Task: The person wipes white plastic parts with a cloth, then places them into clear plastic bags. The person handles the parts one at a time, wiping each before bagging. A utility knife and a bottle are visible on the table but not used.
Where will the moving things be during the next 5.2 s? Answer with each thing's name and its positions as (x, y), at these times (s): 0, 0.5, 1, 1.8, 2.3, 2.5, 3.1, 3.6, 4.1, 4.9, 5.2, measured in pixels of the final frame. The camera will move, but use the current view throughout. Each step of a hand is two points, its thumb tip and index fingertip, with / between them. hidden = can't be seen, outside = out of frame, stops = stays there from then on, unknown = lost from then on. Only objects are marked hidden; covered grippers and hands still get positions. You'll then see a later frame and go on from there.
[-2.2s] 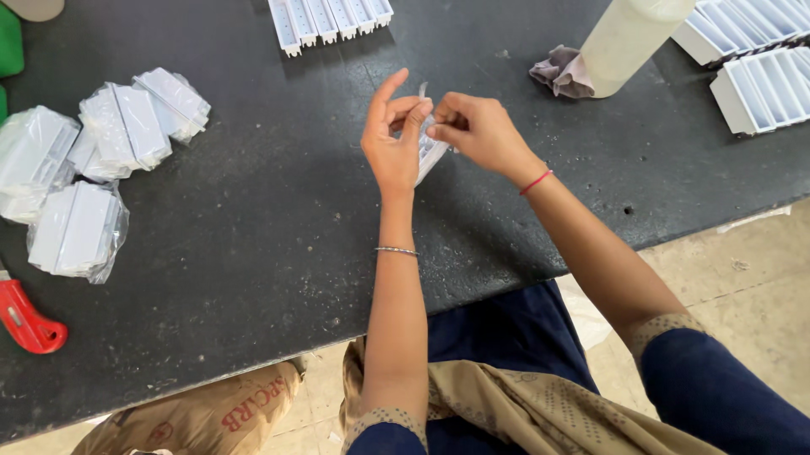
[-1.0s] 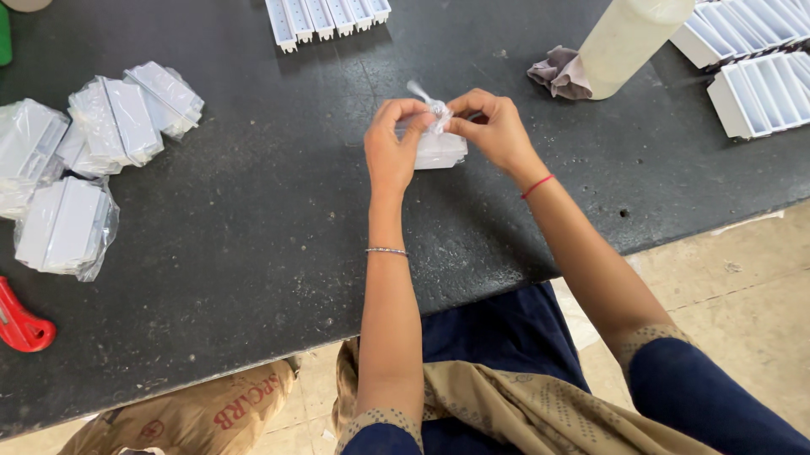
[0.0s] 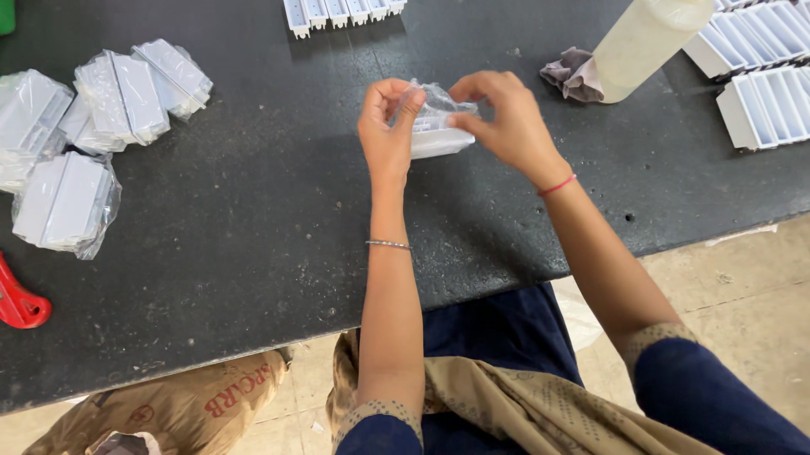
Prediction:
clear plastic bag: (438, 120) (431, 116) (439, 120) (437, 121) (471, 112) (475, 111) (484, 113) (457, 110) (434, 116) (483, 125) (484, 123)
white plastic tray part: (439, 128) (432, 124) (438, 130) (432, 131) (463, 115) (467, 116) (473, 123) (482, 111) (526, 67) (518, 72) (518, 72)
white plastic tray part: (440, 143) (434, 141) (439, 147) (432, 150) (437, 120) (440, 120) (451, 121) (427, 134) (413, 136) (450, 138) (461, 130)
left hand: (420, 92)/(408, 91) (384, 85)/(379, 90) (405, 81)/(404, 80) (391, 82)/(395, 74) (444, 96)/(440, 96) (446, 90)/(440, 94) (457, 83)/(454, 78) (397, 87)/(401, 91) (370, 94)/(378, 101) (432, 85)/(432, 89) (445, 82)/(442, 87)
right hand: (454, 121)/(459, 95) (473, 121)/(478, 109) (473, 77)/(464, 80) (432, 141)/(425, 116) (462, 102)/(459, 88) (466, 100)/(464, 87) (473, 119)/(477, 96) (486, 107)/(486, 72) (534, 73)/(556, 65) (477, 112)/(474, 95) (467, 121)/(473, 93)

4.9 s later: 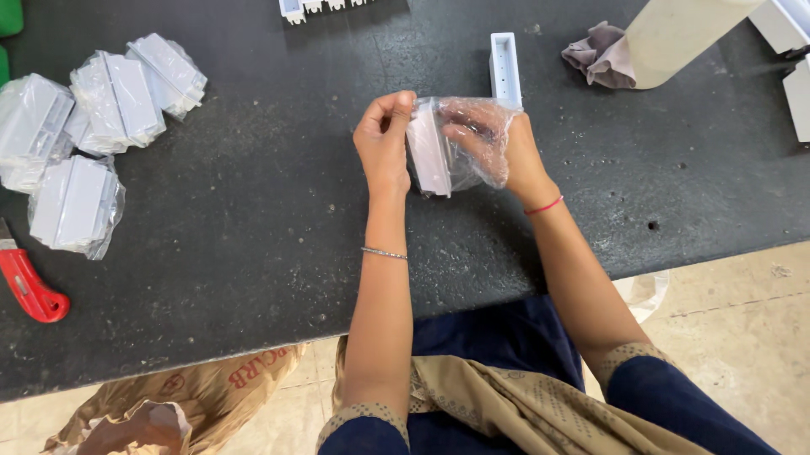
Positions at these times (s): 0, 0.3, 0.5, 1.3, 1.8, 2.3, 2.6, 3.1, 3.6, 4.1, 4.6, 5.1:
clear plastic bag: (461, 143) (460, 142) (458, 146) (406, 142) (398, 141) (407, 135) (423, 133) (424, 127) (474, 173) (773, 320) hidden hidden
white plastic tray part: (429, 152) (433, 151) (431, 157) (564, 106) (541, 117) (523, 79) (527, 93) stops
left hand: (405, 97)/(408, 99) (415, 96)/(416, 99) (409, 97)/(410, 100) (339, 102)/(345, 109) (336, 109)/(342, 116) (341, 110)/(346, 115) (355, 99)/(356, 104) (383, 93)/(385, 97) (463, 195)/(470, 187) (475, 174)/(478, 159) (465, 166)/(468, 156) (468, 164)/(472, 152)
right hand: (448, 133)/(446, 112) (437, 143)/(446, 108) (435, 150)/(446, 117) (566, 67)/(594, 53) (551, 105)/(571, 101) (539, 72)/(544, 66) (486, 107)/(512, 52) (453, 134)/(452, 111) (491, 196)/(487, 162) (802, 321)/(798, 318) (657, 278)/(666, 265) (802, 276)/outside

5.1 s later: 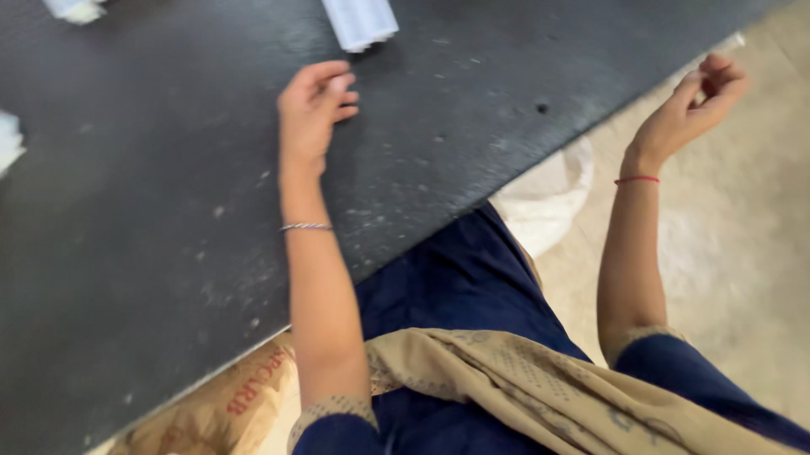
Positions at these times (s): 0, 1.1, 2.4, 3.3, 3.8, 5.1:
clear plastic bag: outside outside (12, 81) (269, 96) stops
white plastic tray part: outside outside (17, 64) (280, 85) stops
white plastic tray part: outside outside outside (257, 104) stops
left hand: (339, 80)/(340, 67) (199, 8)/outside (56, 74)/(3, 28) (124, 15)/(77, 10) (80, 6)/outside outside
right hand: (691, 73)/(702, 61) (261, 21)/outside (269, 26)/(274, 23) (251, 26)/(255, 8) (209, 16)/outside outside

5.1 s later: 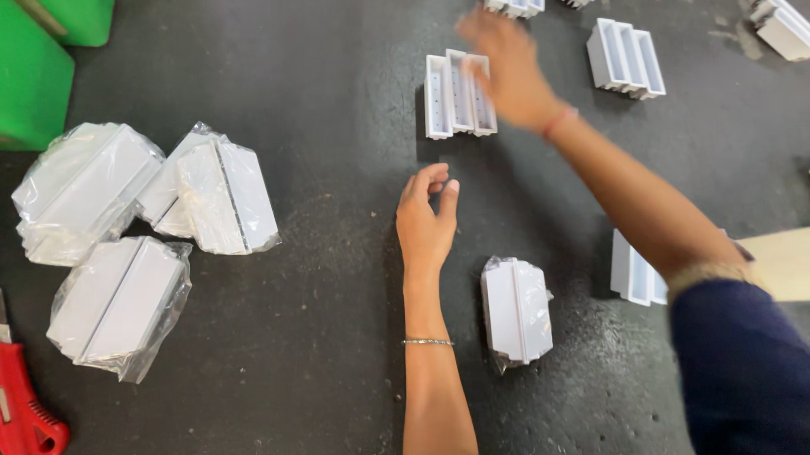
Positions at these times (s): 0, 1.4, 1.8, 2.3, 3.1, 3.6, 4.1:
clear plastic bag: (516, 312) (516, 312) (497, 330) (501, 344) (569, 326) (557, 323) (554, 338)
white plastic tray part: (534, 310) (534, 310) (513, 329) (520, 344) (577, 327) (569, 328) (565, 345)
white plastic tray part: (502, 312) (502, 312) (482, 329) (488, 346) (564, 326) (548, 330) (544, 341)
left hand: (454, 184)/(444, 169) (441, 203)/(434, 186) (455, 225)/(449, 210) (514, 262)/(513, 248) (648, 392)/(657, 363) (613, 364)/(605, 357) (592, 361)/(593, 352)

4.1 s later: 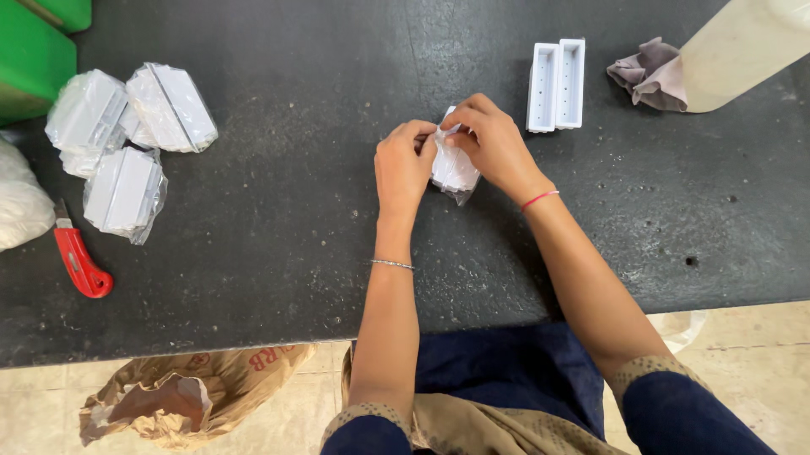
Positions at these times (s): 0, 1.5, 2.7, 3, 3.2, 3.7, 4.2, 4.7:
clear plastic bag: (454, 158) (462, 163) (443, 139) (436, 152) (425, 145) (427, 143) (433, 142) (421, 135)
white plastic tray part: (463, 161) (470, 162) (453, 138) (447, 156) (431, 147) (434, 147) (430, 137) (419, 130)
white plastic tray part: (444, 162) (454, 167) (435, 143) (426, 151) (418, 148) (418, 143) (429, 154) (424, 145)
left hand: (433, 137)/(431, 128) (440, 138)/(442, 122) (427, 107)/(426, 93) (412, 111)/(412, 107) (403, 111)/(407, 107) (402, 114)/(402, 109) (419, 115)/(421, 115) (427, 135)/(415, 125)
right hand: (449, 138)/(447, 129) (455, 131)/(457, 128) (452, 99)/(455, 100) (444, 114)/(448, 110) (433, 146)/(439, 119) (461, 105)/(457, 114) (439, 148)/(438, 129) (447, 131)/(451, 123)

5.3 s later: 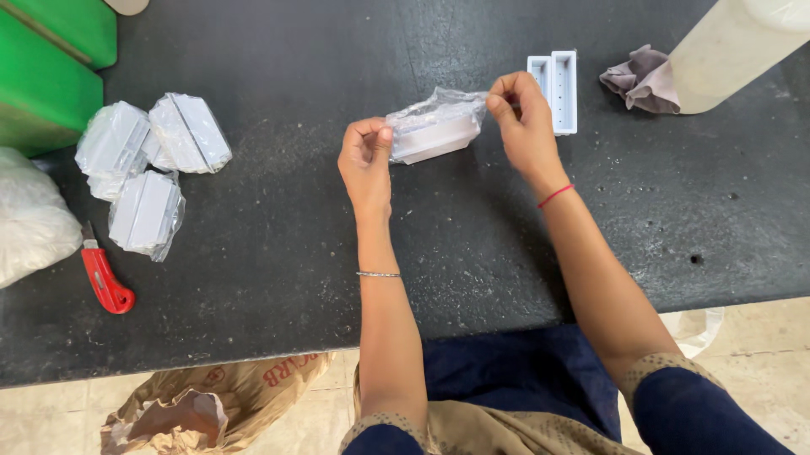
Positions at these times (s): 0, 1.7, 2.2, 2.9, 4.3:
clear plastic bag: (435, 126) (407, 137) (443, 147) (419, 147) (446, 151)
white plastic tray part: (433, 125) (413, 131) (452, 152) (451, 145) (452, 90)
white plastic tray part: (438, 142) (398, 151) (428, 157) (405, 166) (411, 154)
right hand: (491, 97)/(497, 96) (405, 149)/(401, 104) (445, 151)/(448, 117) (452, 123)/(452, 96) (409, 168)/(417, 130)

